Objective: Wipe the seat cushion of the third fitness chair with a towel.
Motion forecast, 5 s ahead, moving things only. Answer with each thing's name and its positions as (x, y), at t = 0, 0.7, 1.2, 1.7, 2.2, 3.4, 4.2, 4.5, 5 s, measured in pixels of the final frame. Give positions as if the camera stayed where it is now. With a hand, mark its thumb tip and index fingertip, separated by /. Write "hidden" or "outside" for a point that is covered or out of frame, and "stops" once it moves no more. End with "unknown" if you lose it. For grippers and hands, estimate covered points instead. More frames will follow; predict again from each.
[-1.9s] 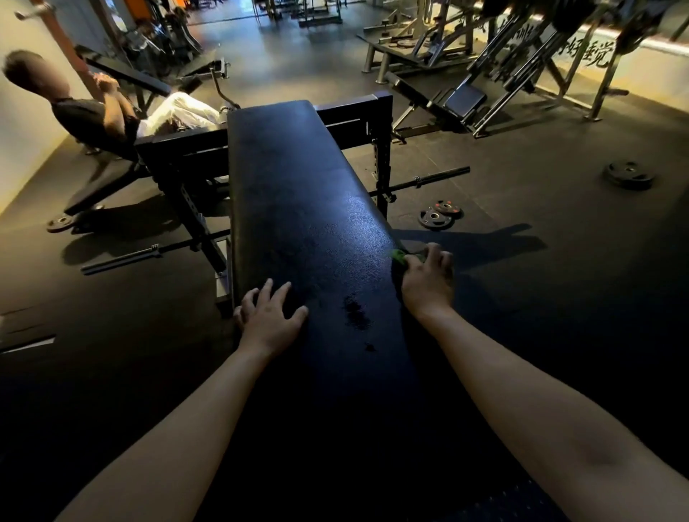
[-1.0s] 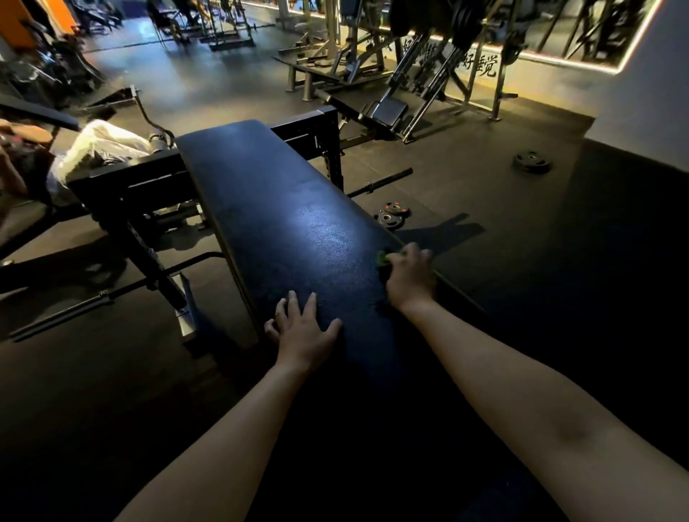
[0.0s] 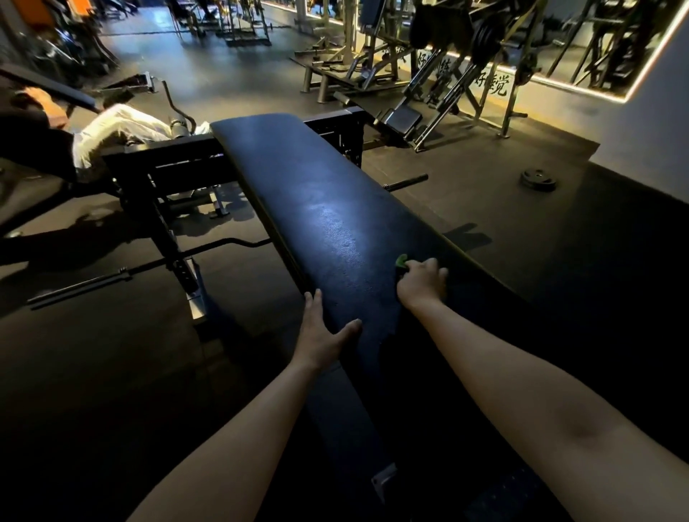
dark towel with green patch: (404, 268) (332, 283) (288, 327) (308, 299) (293, 291) (312, 331) (323, 366) (333, 318) (336, 322)
left hand: (359, 324)/(316, 292) (316, 345)/(290, 313) (309, 334)/(296, 315) (325, 297)/(311, 289) (301, 288)/(291, 282) (317, 326)/(316, 330) (328, 355)/(336, 362) (316, 303)/(334, 300) (351, 355)/(330, 338)
right hand: (411, 276)/(409, 270) (343, 280)/(334, 276) (295, 313)/(288, 296) (335, 309)/(331, 302) (338, 309)/(329, 301) (343, 310)/(330, 298) (360, 329)/(347, 315) (332, 341)/(317, 307) (333, 321)/(324, 313)

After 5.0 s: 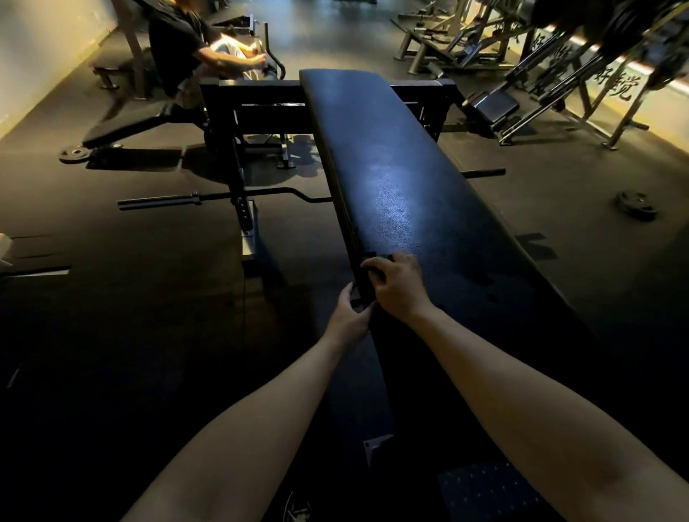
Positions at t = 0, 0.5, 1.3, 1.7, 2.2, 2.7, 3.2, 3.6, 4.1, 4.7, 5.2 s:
dark towel with green patch: (371, 276) (402, 252) (374, 268) (415, 265) (413, 257) (521, 261) (505, 248) (498, 239) (521, 238) (526, 241) (538, 286)
left hand: (378, 309)/(362, 290) (386, 303)/(353, 273) (386, 302)/(354, 259) (396, 287)/(395, 255) (406, 265)/(398, 252) (472, 279)/(453, 253) (493, 277)/(474, 250) (495, 275)/(475, 249) (536, 278)/(517, 248) stops
right hand: (369, 273)/(363, 265) (413, 252)/(406, 247) (376, 275)/(368, 257) (423, 274)/(413, 259) (411, 276)/(406, 254) (540, 273)/(523, 253) (525, 258)/(509, 239) (503, 247)/(498, 228) (527, 245)/(518, 236) (533, 247)/(519, 246) (555, 279)/(541, 284)

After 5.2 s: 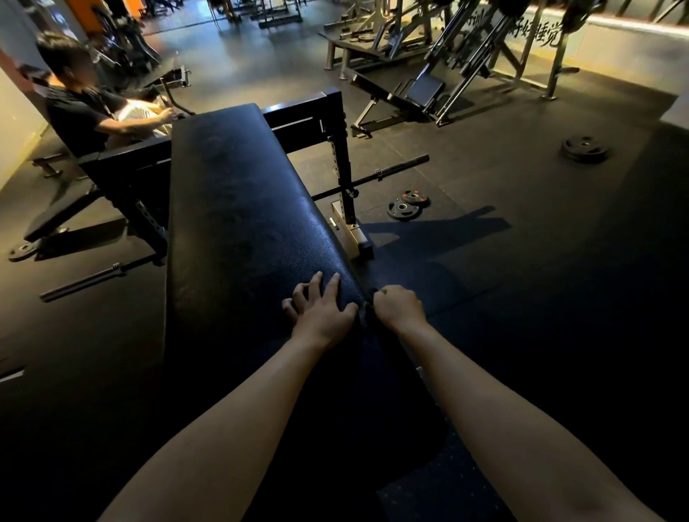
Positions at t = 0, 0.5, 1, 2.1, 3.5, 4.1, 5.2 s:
dark towel with green patch: (371, 307) (370, 302) (255, 294) (249, 298) (162, 341) (157, 347) (153, 404)
left hand: (353, 302)/(337, 272) (351, 304)/(334, 274) (234, 315)/(219, 297) (191, 344)/(182, 312) (167, 356)/(170, 347) (162, 361)/(169, 348) (149, 416)/(157, 398)
right hand: (382, 296)/(379, 302) (380, 292)/(378, 297) (259, 295)/(252, 289) (250, 316)/(249, 292) (179, 371)/(180, 354) (174, 367)/(174, 357) (191, 397)/(185, 383)

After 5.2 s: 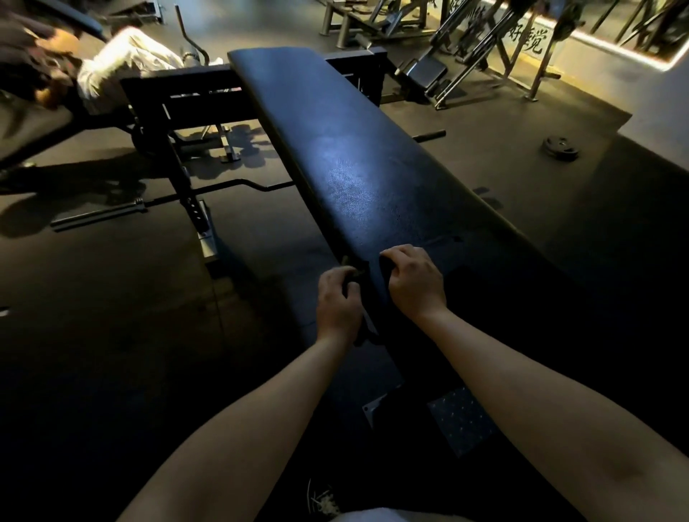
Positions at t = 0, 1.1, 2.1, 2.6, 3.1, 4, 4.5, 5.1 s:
dark towel with green patch: (352, 276) (397, 245) (354, 262) (375, 242) (441, 220) (474, 216) (468, 218) (486, 214)
left hand: (352, 284)/(353, 272) (355, 264)/(344, 241) (370, 285)/(352, 257) (368, 262)/(358, 238) (394, 256)/(380, 230) (404, 247)/(386, 227) (468, 236)/(446, 214) (503, 234)/(480, 209)
right hand: (396, 266)/(383, 258) (404, 252)/(391, 235) (368, 266)/(348, 262) (378, 257)/(365, 240) (460, 231)/(440, 219) (485, 224)/(464, 212) (473, 226)/(457, 221) (493, 215)/(478, 203)

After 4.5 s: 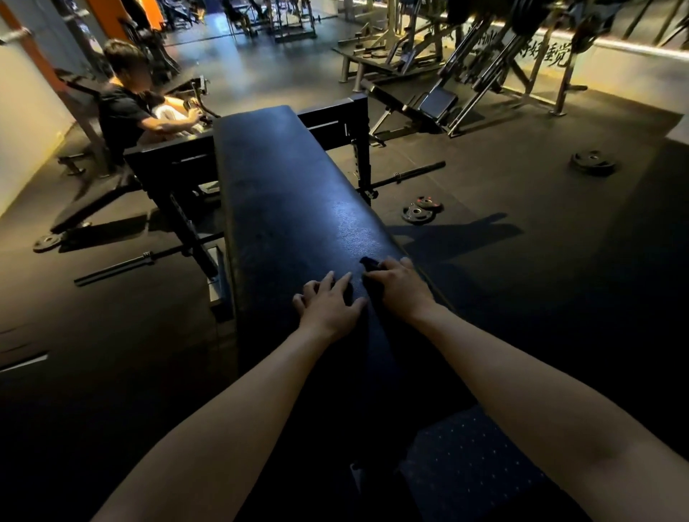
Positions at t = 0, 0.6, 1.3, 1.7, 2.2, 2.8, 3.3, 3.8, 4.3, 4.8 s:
dark towel with green patch: (372, 276) (403, 268) (421, 273) (426, 270) (444, 261) (418, 268) (410, 283) (393, 275) (401, 274) (432, 266)
left hand: (364, 297)/(349, 272) (411, 292)/(391, 264) (425, 288)/(399, 263) (422, 290)/(398, 263) (452, 273)/(437, 257) (401, 262)/(410, 261) (401, 293)/(396, 271) (387, 305)/(353, 276) (405, 305)/(381, 280) (406, 304)/(382, 278)
right hand: (376, 284)/(363, 279) (409, 269)/(396, 255) (427, 273)/(413, 272) (431, 266)/(418, 262) (448, 239)/(429, 239) (424, 257)/(423, 239) (404, 274)/(405, 262) (391, 283)/(385, 277) (410, 285)/(397, 269) (432, 275)/(424, 259)

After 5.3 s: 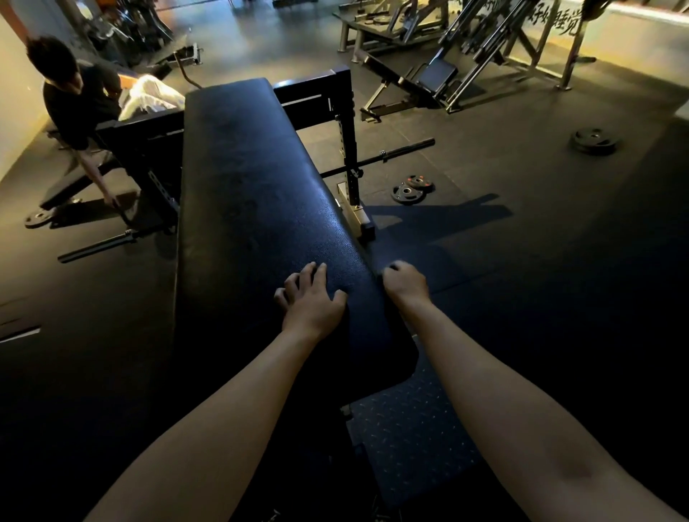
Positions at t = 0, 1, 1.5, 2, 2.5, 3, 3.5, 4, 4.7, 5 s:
dark towel with green patch: (385, 277) (333, 271) (316, 265) (210, 293) (162, 318) (152, 307) (164, 285) (172, 275) (192, 268) (184, 293)
left hand: (339, 287)/(322, 261) (238, 300)/(223, 276) (223, 317)/(213, 290) (200, 333)/(175, 305) (169, 338)/(175, 312) (137, 322)/(134, 295) (169, 296)/(156, 269) (165, 290)/(171, 266) (178, 272)/(194, 258) (176, 299)/(191, 296)
right hand: (388, 272)/(382, 275) (334, 280)/(324, 264) (321, 279)/(315, 261) (223, 299)/(212, 282) (158, 324)/(152, 312) (176, 303)/(181, 285) (179, 309)/(186, 295) (191, 304)/(195, 288) (194, 303)/(196, 294) (197, 300)/(199, 294)

